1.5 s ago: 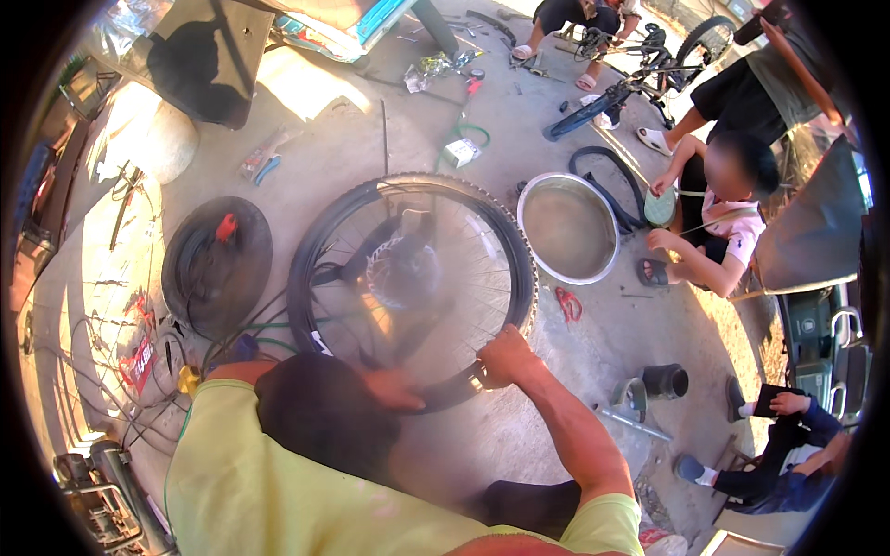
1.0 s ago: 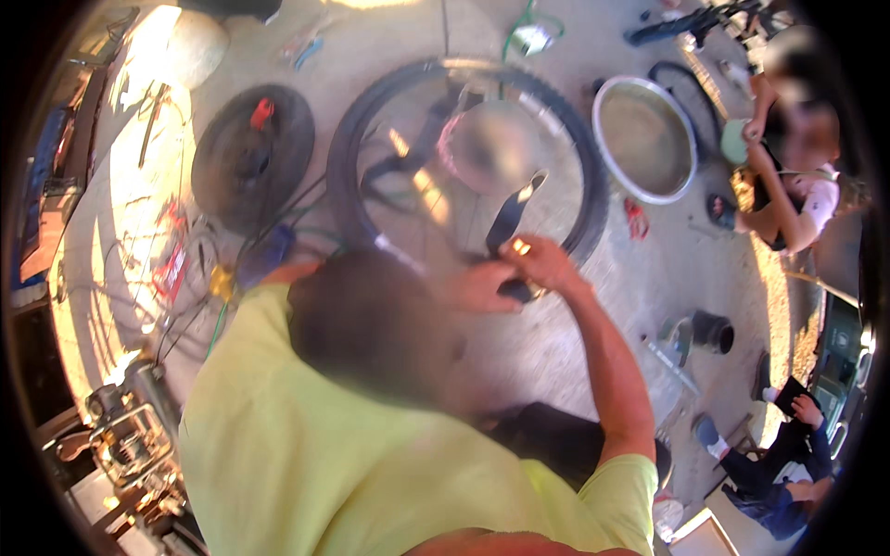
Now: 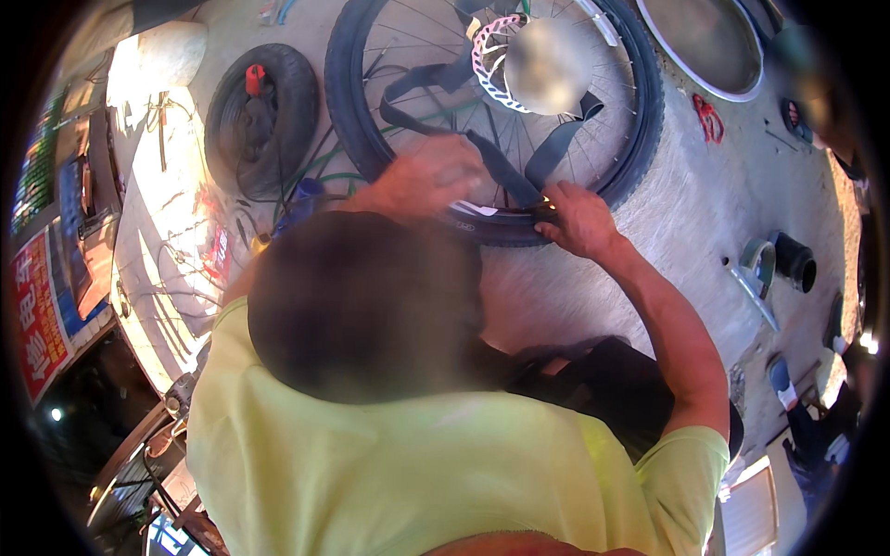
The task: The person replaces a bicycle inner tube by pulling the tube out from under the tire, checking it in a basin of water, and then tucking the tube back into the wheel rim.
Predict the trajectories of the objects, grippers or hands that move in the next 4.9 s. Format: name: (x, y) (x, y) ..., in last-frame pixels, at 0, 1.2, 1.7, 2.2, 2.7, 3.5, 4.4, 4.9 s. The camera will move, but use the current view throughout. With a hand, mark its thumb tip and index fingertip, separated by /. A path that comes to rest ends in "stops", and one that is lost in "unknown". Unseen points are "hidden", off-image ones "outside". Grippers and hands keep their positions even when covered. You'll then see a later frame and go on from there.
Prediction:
flat black inner tube: (501, 170) (577, 139) (581, 124) (572, 113) (570, 112) (576, 123) (574, 118) (581, 116)
left hand: (472, 189)/(478, 171) (484, 221)/(494, 211) (500, 237)/(510, 221) (484, 254)/(500, 222) (499, 247)/(499, 227) (493, 228)/(494, 227) (507, 222)/(508, 209) (511, 217)/(514, 206)
right hand: (543, 226)/(546, 198) (568, 243)/(561, 218) (560, 242)/(543, 186) (557, 244)/(562, 222) (537, 246)/(536, 221) (520, 247)/(527, 231) (521, 247)/(525, 231) (535, 242)/(549, 223)

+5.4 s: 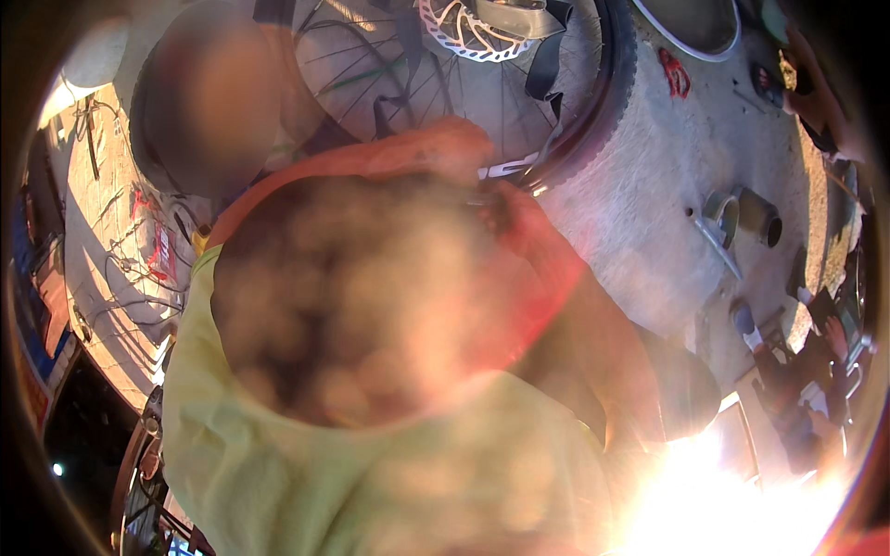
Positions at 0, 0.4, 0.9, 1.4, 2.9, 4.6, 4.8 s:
bicycle wheel with black tire: (456, 44) (454, 47) (454, 38) (449, 38) (453, 36) (554, 56) (546, 51)
flat black inner tube: (542, 72) (539, 60) (547, 61) (536, 40) (526, 5) (633, 44) (638, 50)
left hand: (467, 179)/(470, 167) (474, 181)/(478, 164) (482, 179)/(482, 161) (477, 177)/(481, 164) (511, 178)/(499, 162) (577, 105)/(558, 95) (572, 106)/(554, 95)
right hand: (495, 178)/(482, 191) (497, 185)/(489, 193) (503, 179)/(501, 195) (502, 179)/(499, 189) (539, 169)/(533, 185) (605, 91)/(588, 108) (602, 96)/(583, 108)

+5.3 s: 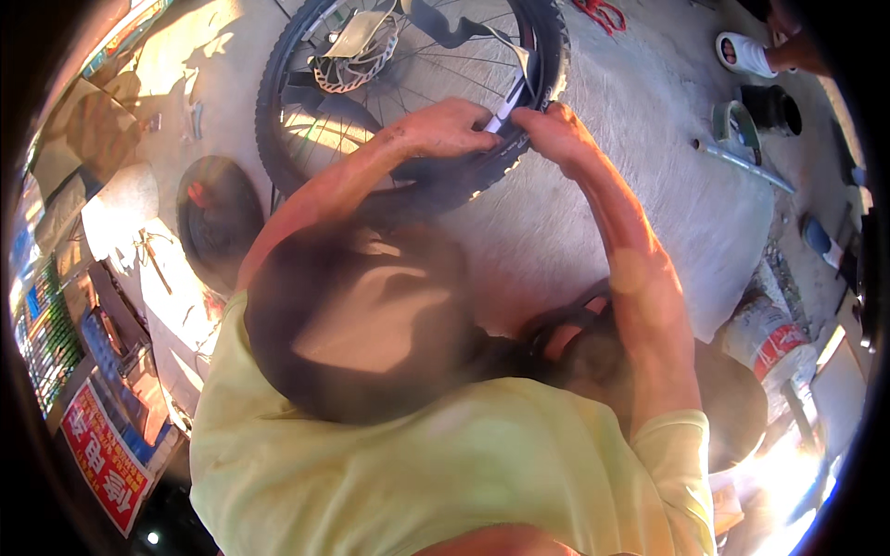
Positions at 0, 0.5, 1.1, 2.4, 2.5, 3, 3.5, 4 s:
bicycle wheel with black tire: (403, 81) (405, 95) (398, 86) (400, 80) (400, 80) (402, 86) (389, 81) (382, 85)
flat black inner tube: (437, 25) (293, 14) (308, 13) (341, 12) (338, 12) (330, 17) (330, 17) (305, 50)
left hand: (496, 143)/(483, 135) (502, 165)/(507, 163) (495, 123)/(492, 122) (508, 138)/(504, 135) (509, 134)/(505, 132) (509, 125)/(510, 126) (459, 177)/(470, 158) (441, 192)/(445, 174)
right hand: (514, 113)/(525, 130) (533, 137)/(534, 151) (534, 134)/(543, 154) (534, 149)/(539, 168) (534, 148)/(539, 166) (538, 138)/(553, 152) (520, 107)/(537, 118) (522, 171)/(505, 129)

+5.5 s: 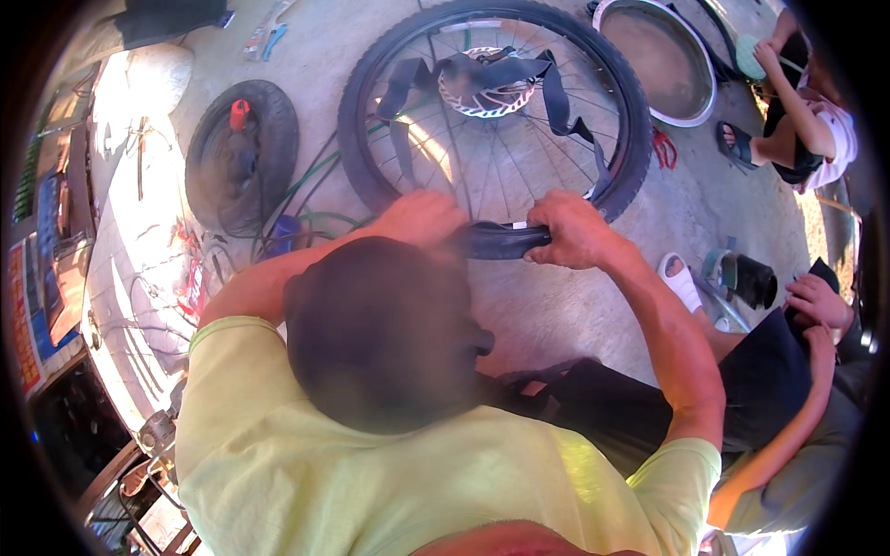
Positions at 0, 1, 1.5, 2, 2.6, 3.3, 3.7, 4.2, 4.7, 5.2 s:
flat black inner tube: (494, 69) (525, 65) (507, 66) (496, 69) (490, 64) (504, 56) (501, 57) (499, 55) (501, 56) (491, 61)
left hand: (447, 258)/(462, 221) (454, 268)/(459, 232) (442, 260)/(450, 233) (435, 260)/(442, 228) (455, 263)/(461, 234) (462, 265)/(466, 233) (449, 266)/(460, 236) (443, 264)/(448, 233) (425, 224)/(430, 212) (420, 256)/(436, 216)
right hand: (535, 255)/(541, 234) (498, 263)/(503, 235) (491, 261)/(499, 235) (491, 262)/(499, 238) (489, 263)/(494, 235) (499, 261)/(501, 237) (496, 265)/(496, 237) (498, 266)/(502, 241) (510, 262)/(512, 242) (518, 259)/(521, 240)

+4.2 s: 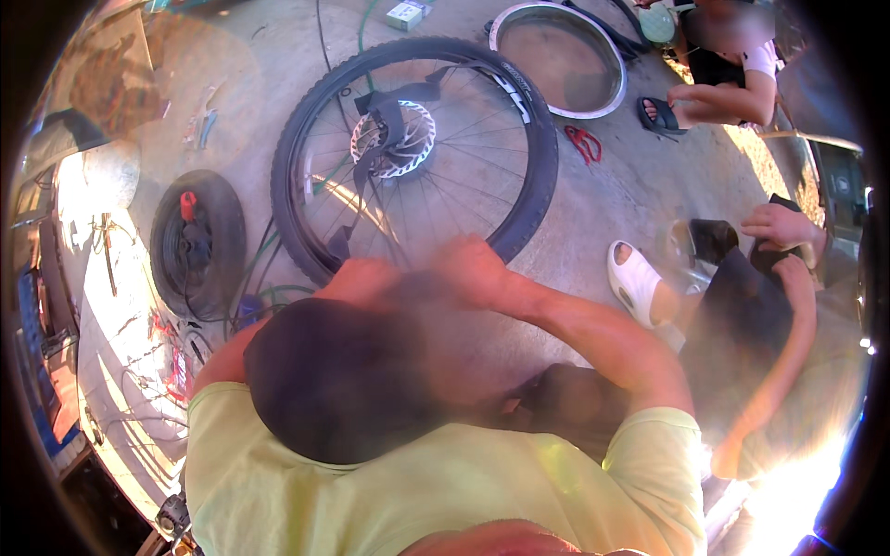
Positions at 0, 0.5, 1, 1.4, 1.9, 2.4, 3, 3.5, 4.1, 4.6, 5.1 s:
flat black inner tube: (387, 114) (390, 116) (387, 120) (382, 122) (389, 125) (390, 129) (413, 145) (404, 134) (383, 120) (276, 119) (307, 178)
left hand: (395, 311)/(393, 282) (369, 279)/(370, 267) (373, 309)/(378, 268) (372, 306)/(375, 283) (393, 312)/(400, 277) (377, 316)/(377, 290) (403, 270)/(397, 239) (422, 115)/(388, 121) (387, 99)/(371, 101) (267, 139)/(258, 114) (388, 303)/(393, 283)
right hand: (446, 302)/(444, 277) (456, 295)/(454, 276) (462, 291)/(462, 273) (463, 293)/(455, 269) (444, 308)/(438, 286) (455, 302)/(445, 283) (431, 304)/(424, 291) (438, 299)/(434, 291) (432, 295)/(430, 291) (438, 292)/(437, 289) (452, 288)/(450, 286)

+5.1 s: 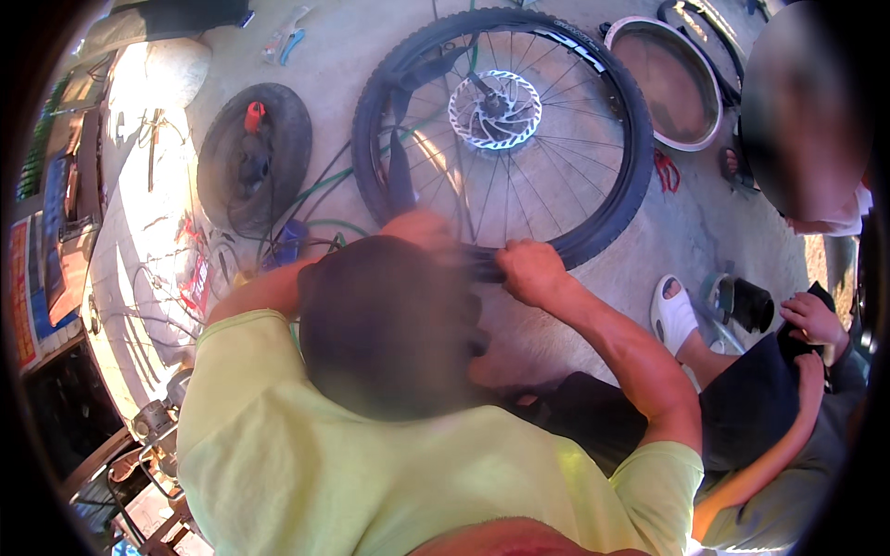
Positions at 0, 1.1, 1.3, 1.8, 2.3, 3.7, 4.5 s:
flat black inner tube: (396, 118) (387, 143) (396, 131) (382, 142) (377, 143) (428, 148) (370, 158)
left hand: (443, 266)/(454, 248) (342, 166)/(359, 129) (405, 211)/(429, 179) (452, 268)/(460, 251) (459, 284)/(471, 258) (464, 236)/(465, 205) (343, 116)/(331, 105)
right hand: (511, 270)/(509, 268) (517, 271)/(517, 272) (514, 271)/(515, 271) (520, 277)/(515, 267) (512, 287)/(512, 263) (500, 289)/(505, 264) (515, 274)/(512, 267)

